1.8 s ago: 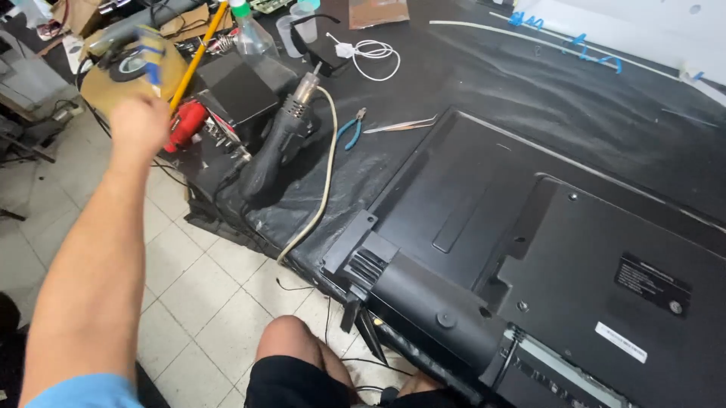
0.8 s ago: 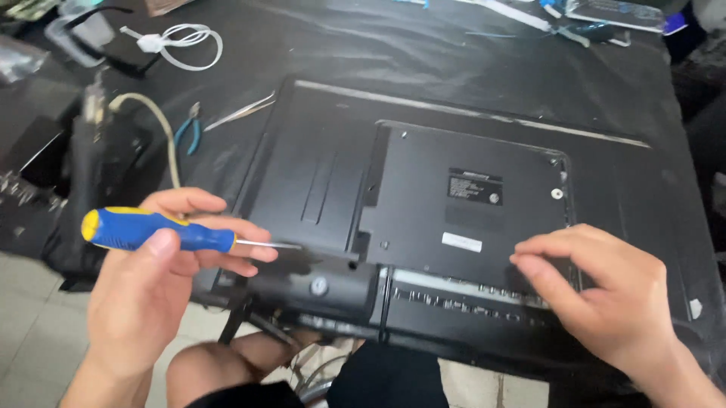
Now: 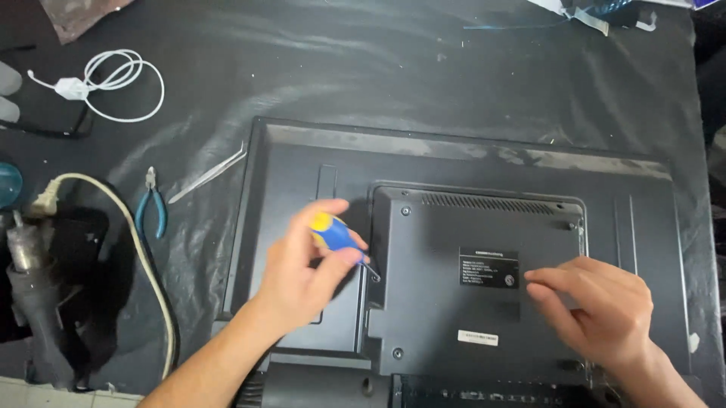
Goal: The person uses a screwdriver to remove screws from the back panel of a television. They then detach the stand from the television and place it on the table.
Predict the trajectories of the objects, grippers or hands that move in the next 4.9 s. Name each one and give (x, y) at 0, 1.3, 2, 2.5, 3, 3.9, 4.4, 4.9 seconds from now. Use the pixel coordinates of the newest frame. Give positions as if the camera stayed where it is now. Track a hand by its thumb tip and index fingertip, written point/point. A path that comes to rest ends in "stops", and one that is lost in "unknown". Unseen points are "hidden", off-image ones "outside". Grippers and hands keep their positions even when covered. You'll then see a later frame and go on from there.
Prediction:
blue and yellow screwdriver: (344, 241) (391, 303) (368, 296) hidden hidden (378, 262) hidden hidden
left hand: (353, 253)/(340, 210) (381, 307)/(388, 286) (372, 319)/(389, 247) (327, 288)/(348, 306) (380, 262)/(367, 274) (357, 246)/(367, 243) (375, 284)/(369, 281) (394, 271)/(381, 281)
right hand: (536, 280)/(536, 284) (372, 309)/(375, 279) (363, 311)/(377, 291) outside outside unknown

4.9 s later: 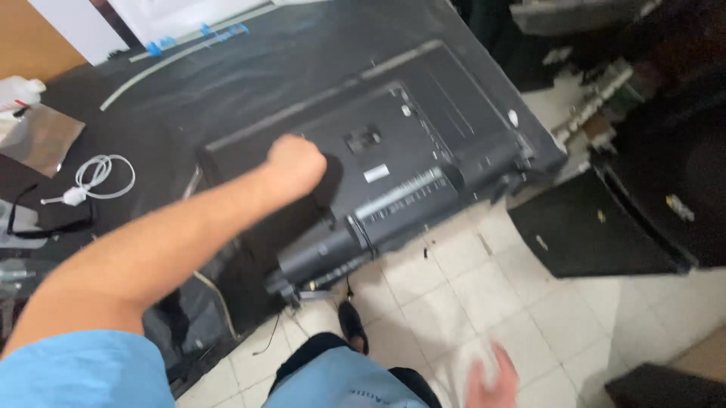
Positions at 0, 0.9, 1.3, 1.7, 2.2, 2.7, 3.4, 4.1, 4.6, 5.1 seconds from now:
blue and yellow screwdriver: hidden hidden (293, 153) (285, 154) (288, 157) (286, 153) (256, 148) (267, 102) (271, 103) (275, 104)
left hand: (306, 167)/(302, 175) (293, 183)/(296, 188) (313, 146)/(300, 146) (305, 167)/(292, 170) (307, 161)/(299, 158) (307, 159)/(298, 162) (290, 144)/(284, 143) (282, 105)/(279, 106) (296, 122)/(293, 132) (289, 124)/(286, 140)
right hand: (464, 333)/(479, 316) (310, 170)/(316, 167) (311, 169)/(308, 174) (290, 138)/(276, 129) (273, 144)/(262, 136) (268, 150)/(263, 147) (304, 150)/(300, 151) (341, 84)/(341, 108) (272, 52)/(269, 76) (258, 59)/(264, 85)

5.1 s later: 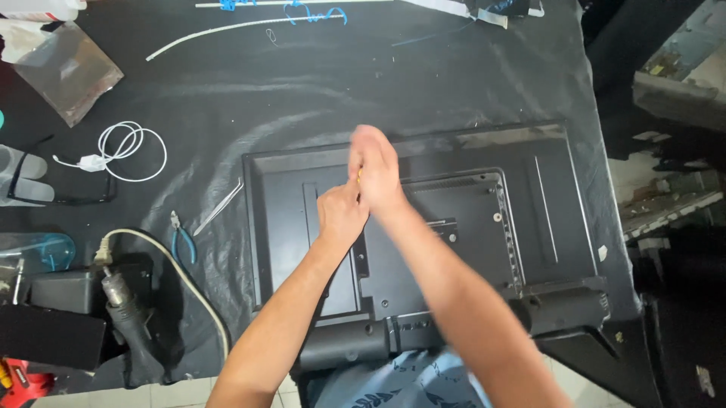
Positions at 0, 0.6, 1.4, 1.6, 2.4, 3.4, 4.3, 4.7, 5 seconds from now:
blue and yellow screwdriver: (360, 177) (365, 176) (363, 182) (366, 180) (361, 174) (358, 180) (462, 159) (496, 147) (510, 162)
left hand: (362, 188)/(353, 207) (368, 192)/(364, 198) (367, 193)/(358, 206) (368, 186)/(359, 202) (366, 190)/(358, 204) (368, 192)/(364, 197) (486, 164)/(468, 149) (507, 151)/(493, 138) (516, 169)/(512, 152)
right hand: (364, 136)/(360, 172) (361, 129)/(359, 150) (364, 141)/(358, 154) (369, 144)/(360, 161) (367, 142)/(353, 159) (362, 146)/(351, 159) (535, 176)/(518, 177) (586, 174)/(597, 202) (585, 160)/(576, 185)

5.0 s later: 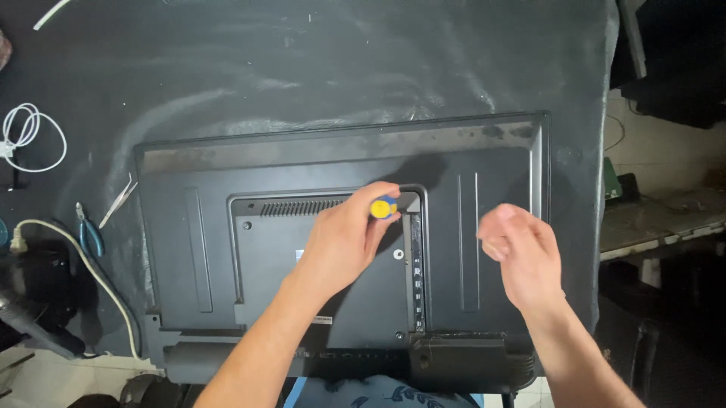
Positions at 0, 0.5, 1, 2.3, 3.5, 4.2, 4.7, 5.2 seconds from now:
blue and yellow screwdriver: (385, 207) (396, 209) (391, 215) (377, 203) (383, 204) (391, 199) (386, 198) (345, 259)
left hand: (393, 217)/(391, 194) (391, 214)/(389, 202) (393, 218)/(395, 211) (386, 203)/(377, 221) (391, 208)/(374, 223) (401, 202)/(387, 209) (394, 211)/(389, 214) (385, 268)/(358, 234)
right hand: (504, 210)/(484, 244) (379, 207)/(431, 228) (373, 244)/(418, 221) (383, 221)/(419, 218) (366, 248)/(399, 224) (369, 237)/(376, 225) (374, 204)/(369, 193) (404, 226)/(415, 265)

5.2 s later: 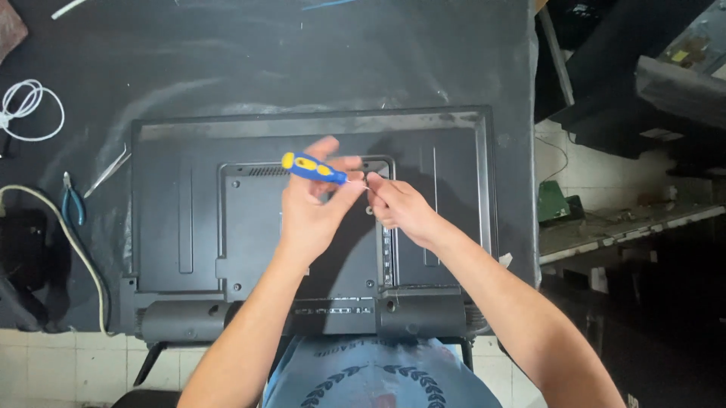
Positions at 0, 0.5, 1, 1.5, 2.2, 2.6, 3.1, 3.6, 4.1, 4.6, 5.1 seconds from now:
blue and yellow screwdriver: (323, 172) (338, 195) (339, 191) (377, 206) (377, 201) (361, 198) (359, 200) (376, 197) (374, 203) (362, 207) (364, 201)
left hand: (356, 180)/(335, 153) (361, 198)/(342, 186) (362, 195)/(346, 184) (372, 214)/(364, 212) (371, 210)/(366, 221) (366, 211)/(365, 219) (363, 210)/(357, 220) (370, 211)/(366, 220) (367, 207)/(364, 221) (377, 214)/(368, 220) (371, 219)/(370, 220)
right hand: (372, 171)/(382, 205) (427, 197)/(416, 179) (412, 189)/(402, 201) (368, 212)/(398, 217) (356, 209)/(356, 201) (357, 215)/(373, 192) (364, 219)/(346, 185) (362, 211)/(354, 190) (364, 222)/(354, 200) (357, 223)/(350, 208) (360, 217)/(349, 200)

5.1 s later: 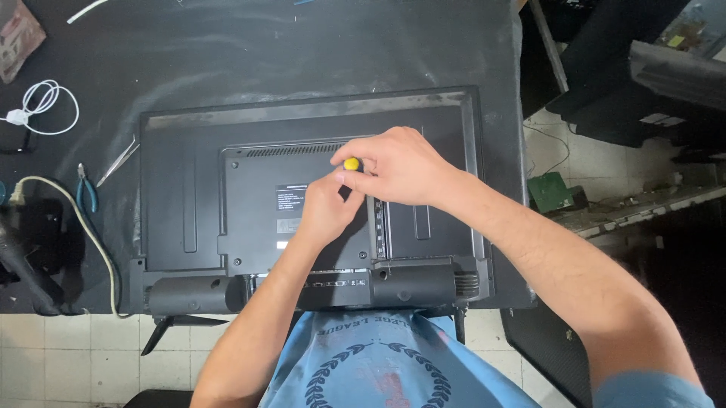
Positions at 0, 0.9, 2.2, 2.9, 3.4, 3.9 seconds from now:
blue and yellow screwdriver: (352, 165) (321, 213) (352, 217) (348, 210) (357, 224) (356, 222)
left hand: (361, 188)/(360, 189) (335, 220)/(331, 209) (348, 233)/(347, 218) (360, 223)/(347, 222) (359, 234)/(352, 229) (358, 229)/(351, 235)
right hand: (344, 173)/(334, 159) (366, 186)/(368, 191) (355, 190)/(360, 195) (418, 152)/(413, 157) (345, 234)/(386, 240) (352, 248)/(357, 235)

